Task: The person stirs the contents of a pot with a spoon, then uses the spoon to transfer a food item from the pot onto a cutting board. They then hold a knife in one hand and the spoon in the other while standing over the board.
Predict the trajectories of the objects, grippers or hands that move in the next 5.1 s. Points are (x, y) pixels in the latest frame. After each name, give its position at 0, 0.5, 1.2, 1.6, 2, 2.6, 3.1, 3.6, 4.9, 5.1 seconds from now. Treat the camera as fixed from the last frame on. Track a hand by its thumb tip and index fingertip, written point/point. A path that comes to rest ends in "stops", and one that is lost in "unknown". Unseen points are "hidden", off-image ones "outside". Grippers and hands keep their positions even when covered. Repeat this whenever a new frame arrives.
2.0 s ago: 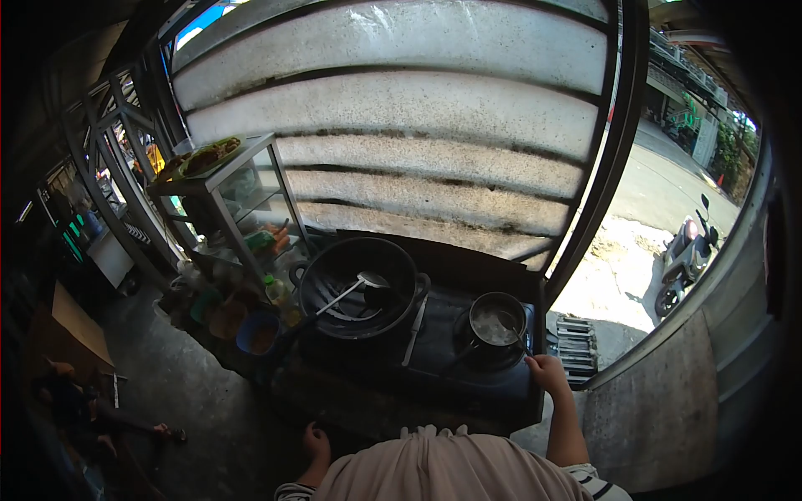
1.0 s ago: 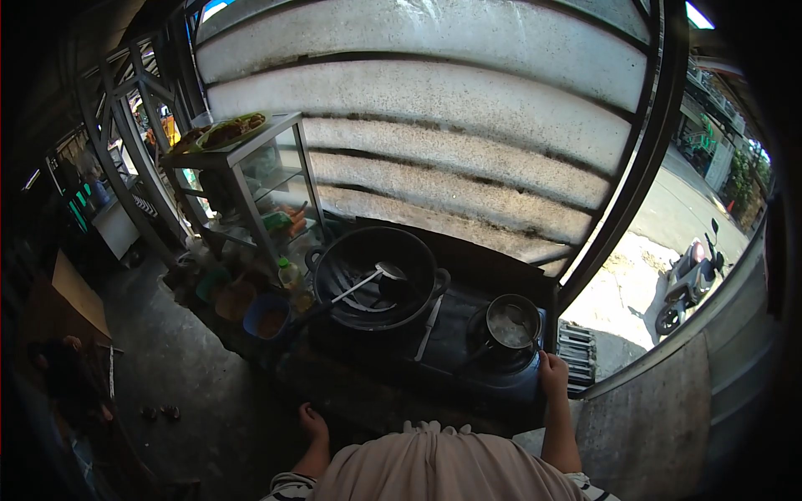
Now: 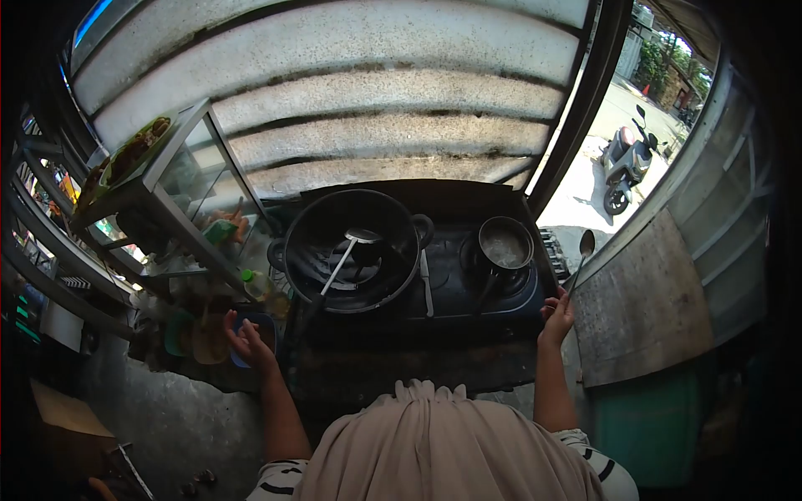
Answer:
metal spoon: (580, 263) (565, 300) (543, 292) (539, 326) (532, 330) (526, 329) (528, 329) (527, 329) (517, 336) (509, 337)
left hand: (245, 321)/(232, 312) (264, 311)/(254, 298) (221, 332)/(212, 321) (217, 327)/(209, 318) (218, 325)/(210, 314) (214, 317)/(208, 306) (215, 313)/(208, 303) (216, 311)/(209, 301) (231, 310)/(227, 300) (250, 321)/(248, 311)
right hand: (567, 294)/(559, 288) (580, 325)/(575, 317) (531, 314)/(535, 307) (514, 334)/(520, 336) (507, 337)/(514, 339) (505, 335)/(514, 338) (505, 334)/(516, 337) (504, 334)/(515, 338) (505, 333)/(512, 341) (510, 337)/(505, 351)

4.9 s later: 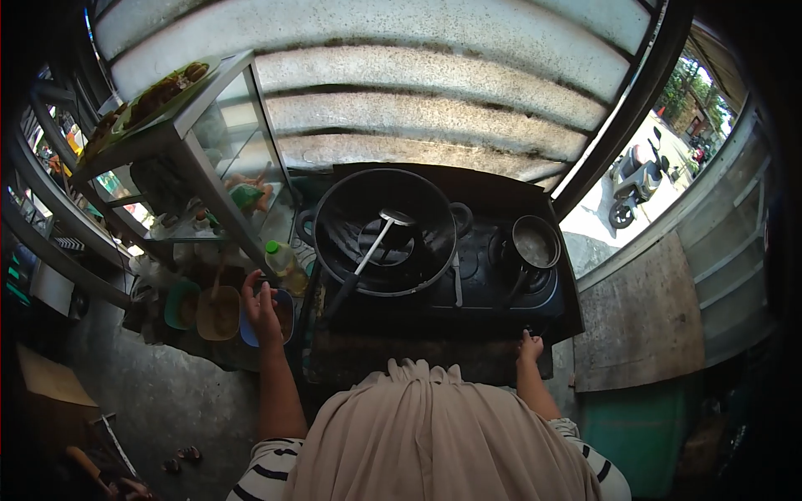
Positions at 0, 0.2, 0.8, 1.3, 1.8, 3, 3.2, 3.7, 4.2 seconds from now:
metal spoon: (536, 333) (529, 334) (532, 337) (558, 400) (570, 436) (546, 436) (556, 429) (553, 441) hidden
left hand: (261, 285)/(255, 272) (279, 299)/(278, 287) (292, 296)/(292, 285) (424, 303)/(428, 293) (497, 401)/(500, 393) (542, 406)/(540, 394) (549, 429)/(546, 419) (566, 471)/(565, 465) (542, 463)/(544, 461)
right hand: (525, 329)/(531, 338) (530, 334)/(524, 347) (528, 349)/(515, 359) (554, 409)/(543, 418) (563, 450)/(557, 454) (541, 449)/(531, 455) (553, 443)/(541, 451) (550, 465)/(541, 461) (537, 471)/(527, 472)

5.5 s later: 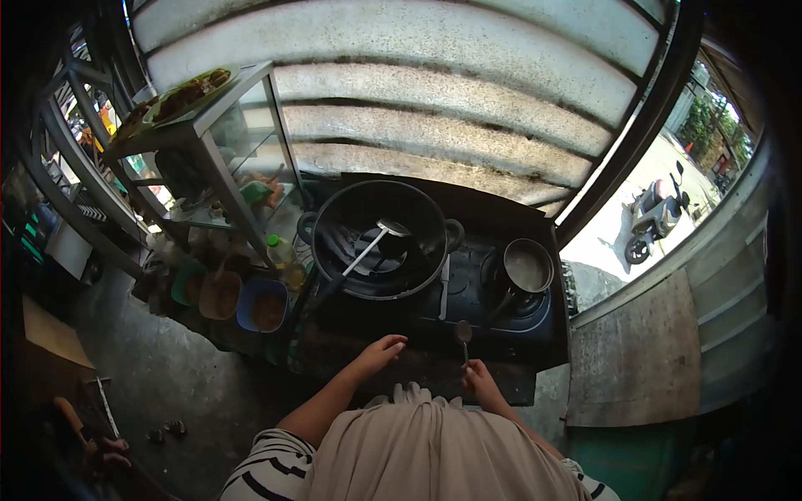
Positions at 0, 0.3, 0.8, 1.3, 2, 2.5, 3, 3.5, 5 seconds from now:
metal spoon: (465, 344) (408, 380) (324, 357) (323, 371) (319, 368) (320, 367) (445, 408) (451, 406) (391, 342)
wooden cutting board: hidden hidden (207, 256) (207, 256) (203, 249) (151, 237) (365, 367) (418, 374) (419, 371)
left hand: (402, 345)/(406, 338) (331, 373)/(336, 372) (191, 254)/(191, 250) (209, 257)/(211, 245) (186, 244)/(187, 237) (136, 248)/(135, 240) (327, 340)/(335, 335) (387, 351)/(386, 346) (373, 357)/(378, 363)
right hand: (471, 368)/(465, 368) (425, 387)/(423, 387) (335, 369)/(335, 370) (326, 388)/(325, 390) (321, 384)/(322, 386) (325, 383)/(328, 382) (435, 426)/(432, 428) (448, 426)/(445, 423) (444, 385)/(439, 383)

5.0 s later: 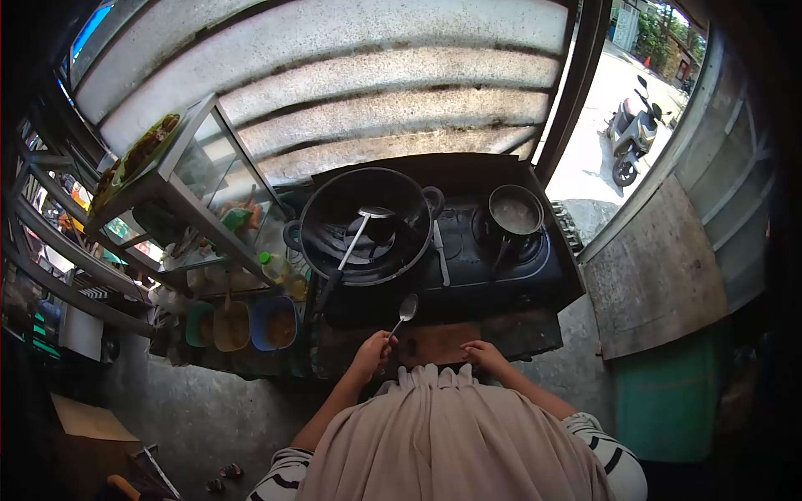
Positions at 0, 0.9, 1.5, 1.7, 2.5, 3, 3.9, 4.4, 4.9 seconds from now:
metal spoon: (401, 319) (498, 259) (547, 204) (543, 211) (536, 219) (537, 201) (521, 207) (544, 195) (558, 205)
left hand: (387, 338)/(394, 343) (488, 317)/(480, 305) (431, 338)/(427, 329) (433, 330)/(429, 321) (423, 331)/(417, 322) (418, 330)/(413, 321) (416, 322)/(410, 313) stops
right hand: (467, 348)/(462, 349) (512, 296)/(504, 302) (557, 198)/(557, 198) (554, 199)/(557, 203) (552, 208)/(551, 210) (553, 199)/(552, 200) (531, 197)/(532, 202) (558, 194)/(555, 193) (579, 182)/(573, 186)

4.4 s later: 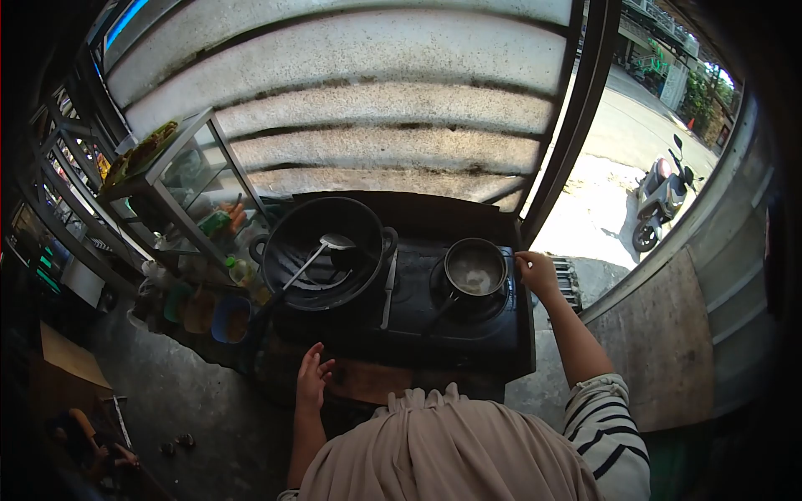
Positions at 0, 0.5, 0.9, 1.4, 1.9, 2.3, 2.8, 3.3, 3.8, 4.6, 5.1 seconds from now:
metal spoon: (504, 257) (509, 273) (505, 260) (497, 261) (479, 274) (477, 278) (494, 270) (486, 287) (489, 278) (477, 281) (485, 286)
right hand: (520, 259)/(518, 257) (540, 250)/(533, 253) (541, 260)/(531, 258) (514, 263)/(512, 261) (497, 265)/(491, 266) (504, 271)/(497, 271) (518, 275)/(513, 272) (505, 284)/(502, 281) (510, 276)/(504, 275) (505, 278)/(499, 277) (517, 289)/(509, 287)

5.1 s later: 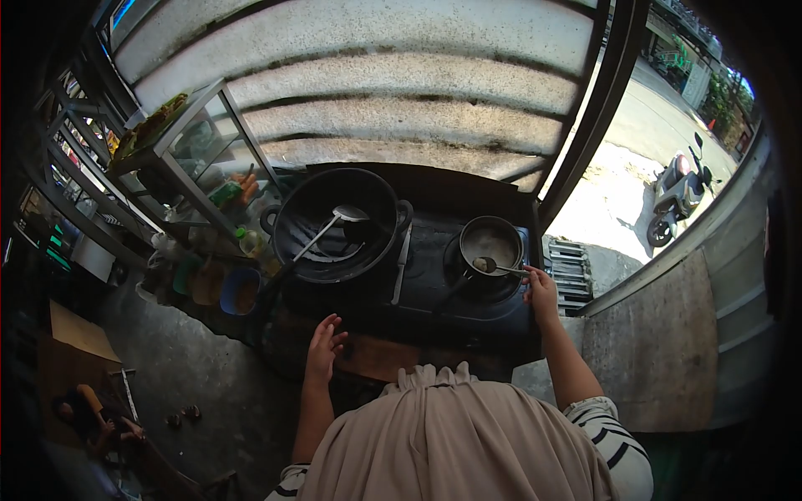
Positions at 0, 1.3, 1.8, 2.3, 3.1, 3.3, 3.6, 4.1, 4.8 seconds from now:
metal spoon: (500, 267) (502, 263) (521, 245) (528, 246) (516, 270) (459, 295) (396, 333) (336, 321) (294, 332)
kitchen knife: (402, 266) (402, 266) (402, 266) (402, 266) (402, 266) (402, 266) (402, 266) (402, 266) (388, 279)
right hand: (532, 272)/(524, 269) (534, 271)/(526, 268) (541, 253)/(539, 247) (557, 260)/(551, 253) (506, 306)/(510, 297) (434, 329)/(436, 319) (380, 368)/(383, 361) (326, 360)/(326, 355) (384, 304)/(395, 292)

